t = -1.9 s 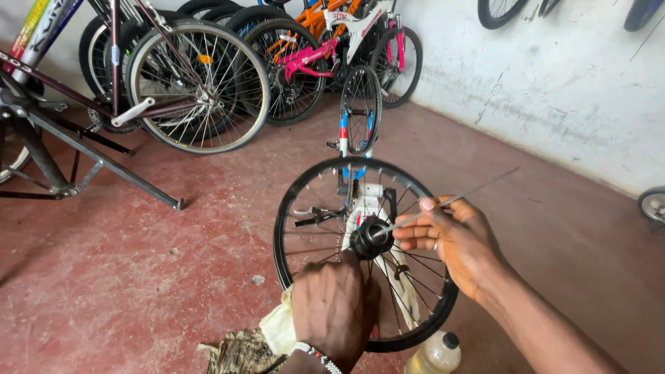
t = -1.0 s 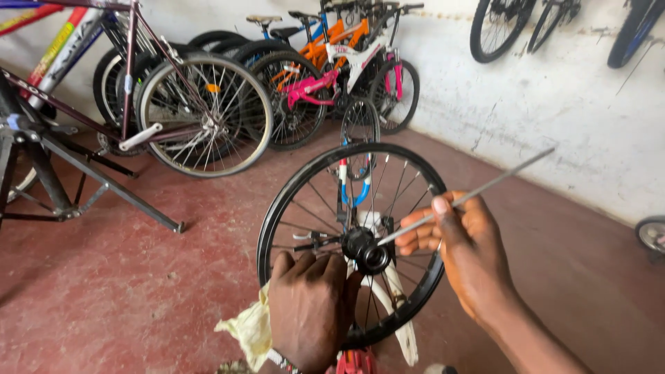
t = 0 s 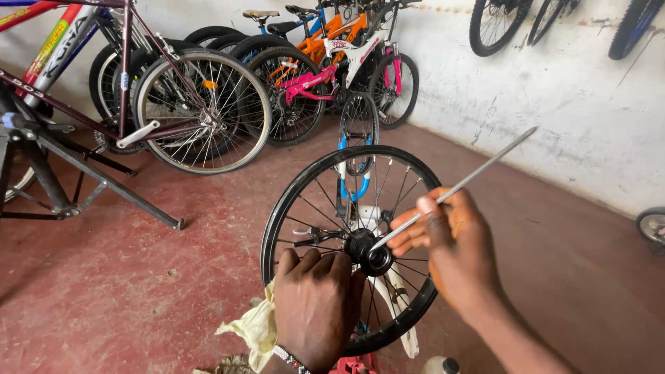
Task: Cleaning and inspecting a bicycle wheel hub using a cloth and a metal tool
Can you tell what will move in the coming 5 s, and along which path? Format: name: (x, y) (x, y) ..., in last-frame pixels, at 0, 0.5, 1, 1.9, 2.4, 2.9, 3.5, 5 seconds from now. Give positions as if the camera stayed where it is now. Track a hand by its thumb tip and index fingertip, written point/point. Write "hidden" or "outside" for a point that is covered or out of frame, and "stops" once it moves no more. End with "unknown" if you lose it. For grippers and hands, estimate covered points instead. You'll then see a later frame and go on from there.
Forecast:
black spoked bicycle wheel with hub: (355, 249) (355, 249) (353, 251) (366, 269) (365, 285) (359, 283) (364, 300) (363, 299)
long thin metal rod tool: (454, 190) (447, 185) (427, 181) (463, 185) (446, 199) (438, 204) (513, 343) hidden
pale yellow cleaning cloth: (253, 328) (254, 327) (254, 326) (272, 340) (272, 350) (276, 350) (277, 363) (362, 354)
left hand: (356, 268)/(347, 266) (356, 268)/(348, 266) (357, 269)/(347, 278) (357, 271)/(345, 287) (359, 281)/(353, 295) (362, 276)/(344, 288) (360, 294)/(344, 304) (364, 323)/(359, 292)
right hand: (427, 206)/(422, 201) (414, 211)/(415, 207) (397, 211)/(399, 209) (430, 199)/(440, 203) (406, 215)/(420, 216) (393, 228)/(406, 234) (503, 348)/(502, 361) (391, 328)/(395, 318)

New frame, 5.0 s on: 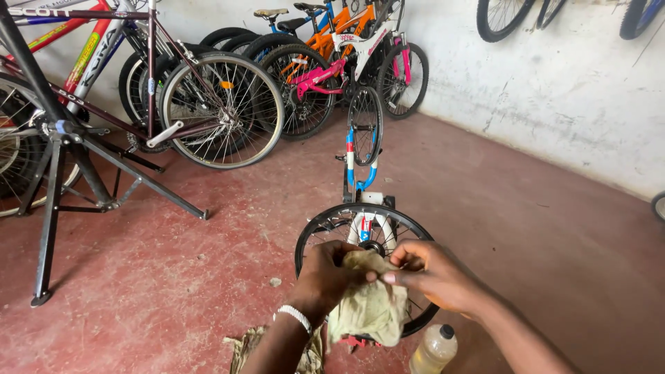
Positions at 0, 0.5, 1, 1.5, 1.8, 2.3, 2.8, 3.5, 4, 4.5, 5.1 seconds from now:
black spoked bicycle wheel with hub: (367, 268) (367, 268) (367, 268) (367, 268) (367, 268) (372, 262) (373, 268) (381, 269) stops
pale yellow cleaning cloth: (368, 301) (377, 296) (445, 273) (422, 291) (412, 289) (428, 288) (439, 277) (431, 292) (425, 293) (426, 295) (392, 309)
left hand: (369, 278)/(365, 256) (363, 283)/(355, 267) (357, 249)/(358, 248) (374, 252)/(378, 251) (384, 264)/(386, 270) (319, 251)/(314, 268) (310, 250)/(316, 271) (315, 251)/(317, 270) stops
right hand: (390, 281)/(394, 273) (404, 256)/(404, 256) (432, 242)/(429, 235) (398, 258)/(402, 260) (410, 238)/(406, 239) (386, 255)/(375, 246) (378, 267)/(369, 260) (375, 262)/(370, 255) (372, 249)/(369, 248) (374, 258)/(375, 252) (403, 278)/(396, 259)

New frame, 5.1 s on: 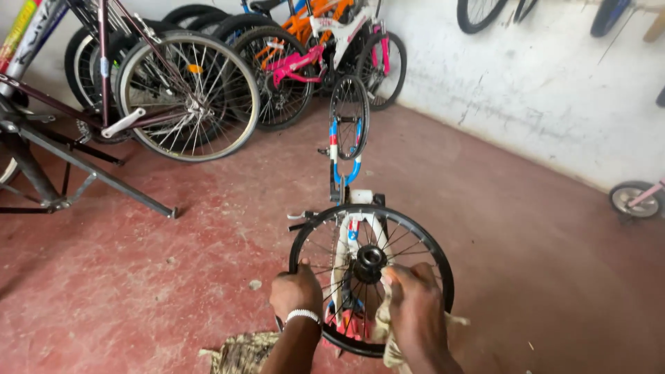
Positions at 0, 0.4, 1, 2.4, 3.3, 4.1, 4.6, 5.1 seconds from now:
pale yellow cleaning cloth: (389, 324) (395, 310) (403, 307) (439, 301) (424, 307) (415, 290) (402, 298) (409, 292)
left hand: (302, 262)/(301, 281) (300, 266)/(306, 291) (312, 292)/(296, 297) (359, 285)/(352, 250) (372, 280)/(369, 260) (377, 279)/(368, 252) (375, 281)/(361, 253) (379, 280)/(368, 258)
right hand: (399, 289)/(391, 268) (399, 261)/(401, 255) (396, 256)/(394, 253) (388, 261)/(390, 250) (395, 254)/(391, 241) (389, 248)/(387, 241) (392, 264)/(390, 257) (385, 244)/(383, 235)

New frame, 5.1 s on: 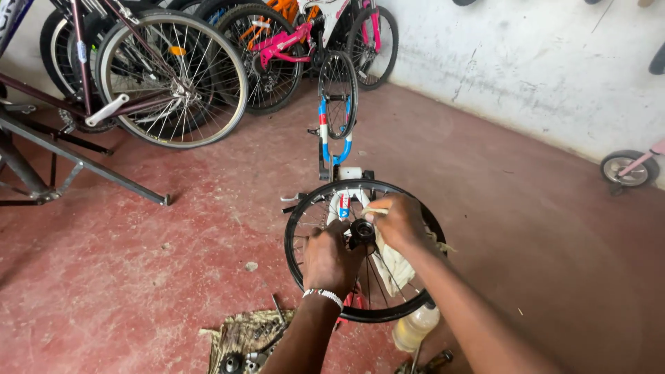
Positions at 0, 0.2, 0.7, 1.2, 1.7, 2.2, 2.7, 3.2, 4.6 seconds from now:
pale yellow cleaning cloth: (395, 262) (401, 263) (392, 269) (397, 269) (401, 268) (432, 269) (418, 281) (366, 310) (401, 279)
left hand: (364, 250)/(353, 230) (355, 250)/(349, 228) (361, 251)/(353, 227) (363, 249)/(355, 228) (366, 247)/(358, 226) (325, 247)/(299, 226) (298, 266)/(303, 274) (285, 221)/(288, 240) (378, 257)/(352, 235)
right hand: (371, 218)/(369, 210) (369, 230)/(366, 222) (372, 222)/(370, 215) (374, 223)/(371, 215) (383, 226)/(379, 216) (439, 220)/(435, 215) (400, 246)/(399, 246) (379, 261)/(377, 258) (379, 228)/(374, 223)

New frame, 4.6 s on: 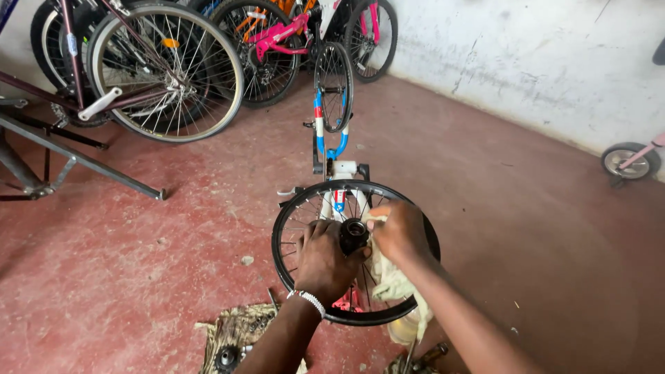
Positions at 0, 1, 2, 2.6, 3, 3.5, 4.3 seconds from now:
black spoked bicycle wheel with hub: (355, 251) (354, 255) (358, 260) (361, 260) (366, 260) (371, 257) (364, 259)
pale yellow cleaning cloth: (395, 277) (390, 261) (398, 262) (414, 255) (404, 268) (426, 251) (405, 268)
left hand: (371, 255)/(345, 231) (367, 253)/(350, 236) (369, 255)/(359, 242) (362, 255)/(358, 242) (367, 253)/(357, 239) (356, 250)/(359, 242) (366, 253)/(357, 238)
right hand: (374, 225)/(369, 220) (356, 217)/(347, 217) (365, 220)/(357, 225) (367, 228)/(355, 235) (379, 250)/(370, 239) (366, 231)/(356, 230) (373, 240)/(364, 235)

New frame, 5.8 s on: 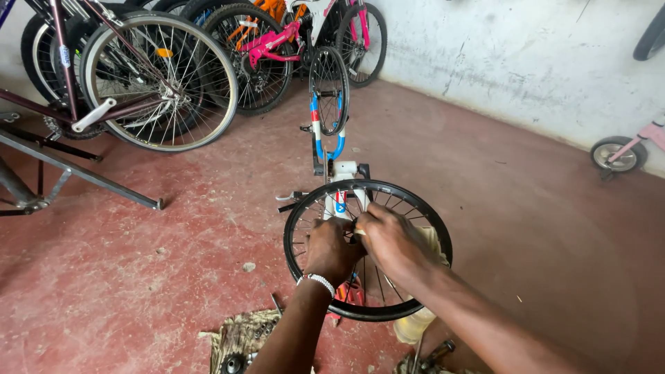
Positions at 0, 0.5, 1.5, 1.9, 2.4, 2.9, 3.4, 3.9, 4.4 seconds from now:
black spoked bicycle wheel with hub: (368, 249) (366, 248) (366, 248) (366, 248) (355, 249) stops
pale yellow cleaning cloth: (428, 247) (414, 248) (403, 247) (407, 246) (426, 256) (394, 268) (410, 265) (384, 256) (385, 252)
left hand: (358, 243)/(355, 236) (348, 232)/(333, 221) (352, 225)/(350, 216) (368, 222)/(370, 213) (424, 292)/(414, 280) (386, 300)/(373, 273) (398, 301)/(379, 279) (390, 294)/(381, 284) (400, 300)/(385, 285)
right hand: (368, 234)/(360, 233) (395, 207)/(396, 202) (421, 231)/(418, 222) (407, 209)/(405, 216) (421, 226)/(429, 221) (374, 232)/(379, 232) (369, 234)/(382, 233) (363, 224)/(370, 219) (368, 223)/(362, 213)

